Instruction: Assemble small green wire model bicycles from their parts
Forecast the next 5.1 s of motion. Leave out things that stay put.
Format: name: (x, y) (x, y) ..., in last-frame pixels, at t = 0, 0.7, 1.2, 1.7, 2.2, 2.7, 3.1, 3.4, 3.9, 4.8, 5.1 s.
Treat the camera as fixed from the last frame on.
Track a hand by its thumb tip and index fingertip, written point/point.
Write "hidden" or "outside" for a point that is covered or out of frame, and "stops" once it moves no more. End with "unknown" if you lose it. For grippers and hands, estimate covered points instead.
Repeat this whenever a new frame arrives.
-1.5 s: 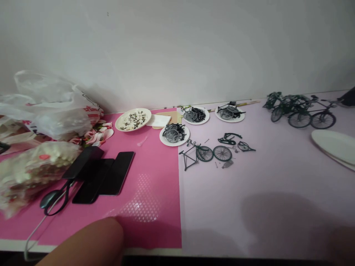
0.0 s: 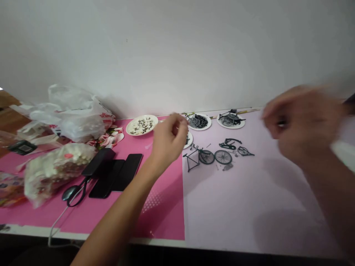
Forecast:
green wire bicycle frame: (193, 158) (194, 153) (194, 151) (198, 150) (198, 153) (197, 152) (188, 145) (187, 145) (187, 146) (193, 148) (193, 148)
black spoked model wheel: (206, 157) (206, 157) (206, 157) (206, 157) (206, 157) (206, 157) (206, 157) (205, 157) (210, 153) stops
left hand: (185, 121)/(187, 129) (201, 155)/(189, 158) (198, 154)/(194, 155) (202, 154)/(197, 154) (209, 157)/(205, 153) (213, 159)/(207, 160) (200, 148)/(195, 153) (199, 147)/(194, 153) (199, 147)/(197, 151) (210, 153)/(202, 159) (209, 153)/(203, 157)
right hand: (269, 101)/(252, 116) (239, 138)/(240, 142) (222, 144)/(223, 146) (211, 154)/(207, 151) (211, 155)/(210, 159) (211, 154)/(211, 159) (209, 158)/(206, 152) (206, 162)/(206, 160) (212, 154)/(213, 151) (213, 151)/(220, 144) (214, 150)/(220, 145)

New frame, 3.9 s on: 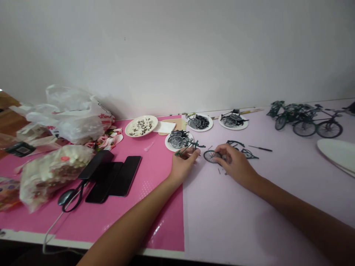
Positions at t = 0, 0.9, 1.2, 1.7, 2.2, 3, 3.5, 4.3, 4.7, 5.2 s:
black spoked model wheel: (212, 156) (213, 155) (213, 154) (207, 149) stops
left hand: (201, 150)/(198, 154) (212, 157)/(204, 162) (211, 157)/(204, 161) (204, 151)/(197, 158) stops
right hand: (214, 157)/(215, 154) (215, 154)/(222, 147) (216, 154)/(222, 148) (225, 145)/(226, 144) (237, 138)/(234, 141) (235, 156)/(236, 160) (235, 154)/(238, 156) (225, 152)/(224, 151) (222, 152)/(221, 148) (228, 147)/(226, 148)

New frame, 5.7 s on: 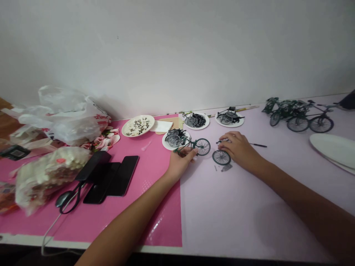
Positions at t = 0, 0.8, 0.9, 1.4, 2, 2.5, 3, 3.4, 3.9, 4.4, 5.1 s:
green wire bicycle frame: (187, 146) (187, 146) (186, 146) (186, 147) (190, 148) (190, 148) (191, 151) stops
black spoked model wheel: (203, 146) (203, 147) (202, 146) (202, 145) (205, 147) (206, 148) (207, 149) stops
left hand: (199, 149)/(194, 156) (200, 149)/(194, 155) (199, 148)/(193, 155) (199, 147)/(193, 155) (204, 150)/(198, 156) (204, 151)/(200, 156) (205, 153)/(201, 158) (209, 156)/(198, 165) (211, 158)/(200, 162) (209, 156)/(202, 159) (212, 158)/(202, 161)
right hand: (221, 147)/(219, 151) (219, 145)/(215, 145) (219, 144)/(217, 142) (208, 155)/(211, 152) (207, 155)/(215, 152) (207, 154)/(218, 150) (207, 155)/(218, 149) (206, 156)/(218, 149) (208, 156)/(215, 150) (210, 153)/(213, 146) (212, 151)/(212, 144)

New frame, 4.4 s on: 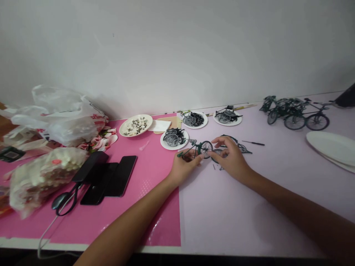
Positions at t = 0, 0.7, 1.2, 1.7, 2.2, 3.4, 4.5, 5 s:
black spoked model wheel: (206, 149) (207, 150) (209, 150) (210, 150) (209, 151) (200, 145) stops
right hand: (208, 152)/(212, 145) (210, 150)/(210, 143) (211, 149)/(212, 143) (212, 147)/(219, 138) (212, 148)/(216, 141) (213, 159)/(216, 159) (209, 158)/(212, 164) (208, 158)/(210, 160)

